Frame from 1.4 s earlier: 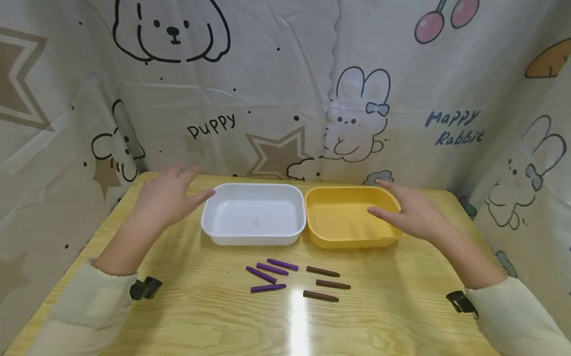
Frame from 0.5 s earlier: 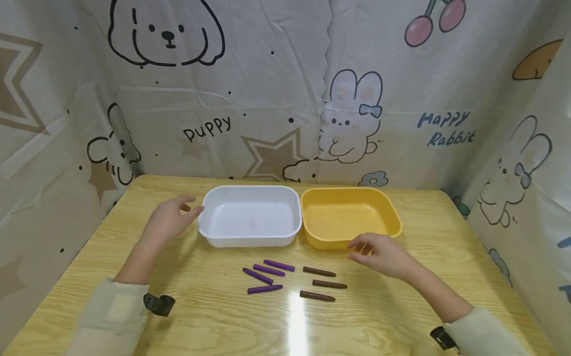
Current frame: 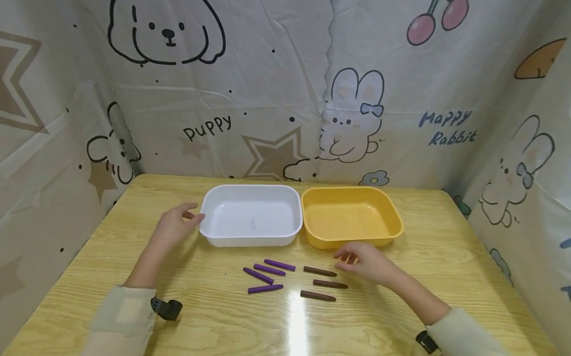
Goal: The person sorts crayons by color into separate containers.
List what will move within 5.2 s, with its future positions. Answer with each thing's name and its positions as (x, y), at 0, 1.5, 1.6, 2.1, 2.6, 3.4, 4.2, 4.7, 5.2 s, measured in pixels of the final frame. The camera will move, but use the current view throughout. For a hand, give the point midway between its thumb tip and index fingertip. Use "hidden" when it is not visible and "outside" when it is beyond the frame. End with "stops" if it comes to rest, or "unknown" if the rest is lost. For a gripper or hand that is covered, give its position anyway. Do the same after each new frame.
brown crayon: (319, 271) (318, 263) (315, 262) (303, 240) (287, 229) (266, 222) (260, 226) stops
right hand: (333, 261) (315, 264) (313, 262) (303, 241) (288, 230) (267, 223) stops

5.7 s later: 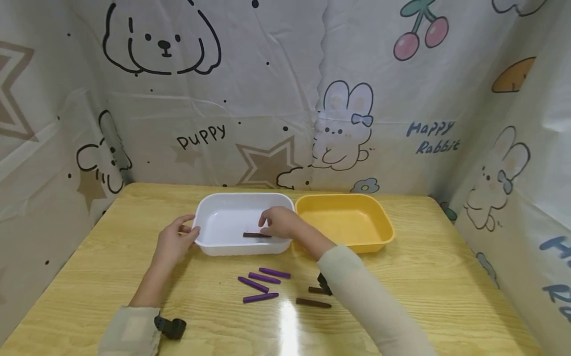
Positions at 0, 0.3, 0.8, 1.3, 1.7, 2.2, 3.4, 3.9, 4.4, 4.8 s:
brown crayon: (321, 291) (321, 291) (321, 291) (321, 291) (321, 291) (326, 291) (315, 260) (304, 248) (291, 239) (280, 229)
right hand: (261, 228) (270, 230) (291, 245) (319, 269) (331, 284) (329, 290) (320, 260) (308, 249) (297, 241) (286, 231)

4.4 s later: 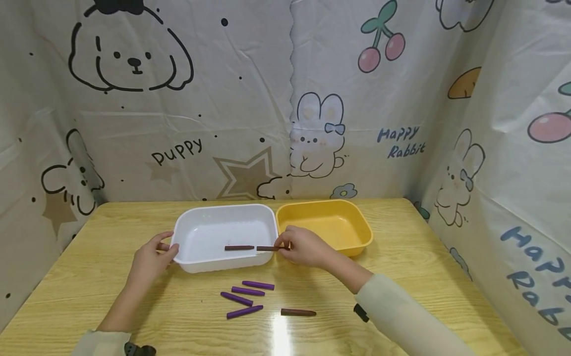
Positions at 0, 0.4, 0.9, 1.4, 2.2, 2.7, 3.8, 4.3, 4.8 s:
brown crayon: (272, 248) (260, 239) (252, 237) (245, 236) (240, 236) (241, 237) stops
right hand: (277, 249) (266, 240) (258, 238) (251, 236) (246, 237) (246, 238) (246, 237) (242, 234) (246, 230)

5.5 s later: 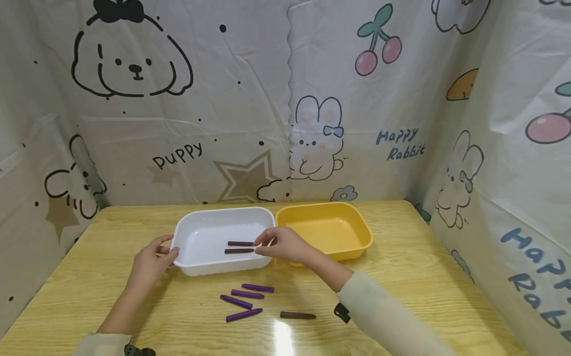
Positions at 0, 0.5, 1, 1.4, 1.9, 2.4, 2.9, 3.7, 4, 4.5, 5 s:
brown crayon: (298, 315) (298, 315) (298, 315) (298, 315) (296, 316) (296, 303) (289, 273) (262, 238) (253, 230) (246, 226) (241, 231)
right hand: (257, 248) (273, 268) (287, 293) (294, 303) (293, 314) (292, 301) (286, 273) (261, 238) (253, 230) (245, 227) (241, 231)

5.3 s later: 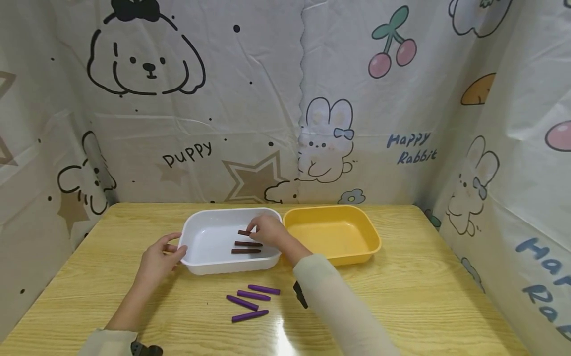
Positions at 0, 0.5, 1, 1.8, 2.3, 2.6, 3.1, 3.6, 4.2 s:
right hand: (249, 233) (250, 236) (252, 238) (247, 234) (247, 230) (250, 228) (258, 227) (284, 224) (315, 218)

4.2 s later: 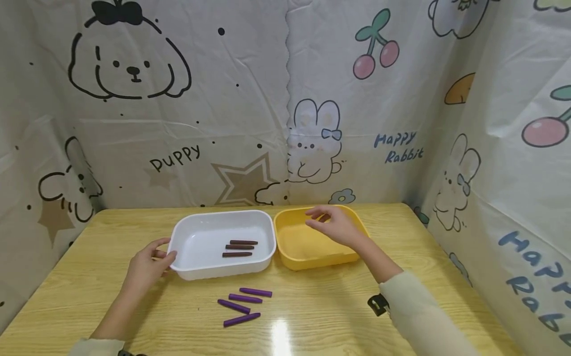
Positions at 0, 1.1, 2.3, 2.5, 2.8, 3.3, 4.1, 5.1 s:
purple crayon: (242, 319) (242, 319) (242, 319) (242, 319) (242, 319) (242, 319) (242, 319) (249, 310)
left hand: (176, 246) (176, 245) (177, 242) (174, 240) (174, 240) (207, 261) (244, 317) (249, 310)
right hand: (305, 219) (355, 218) (359, 226) stops

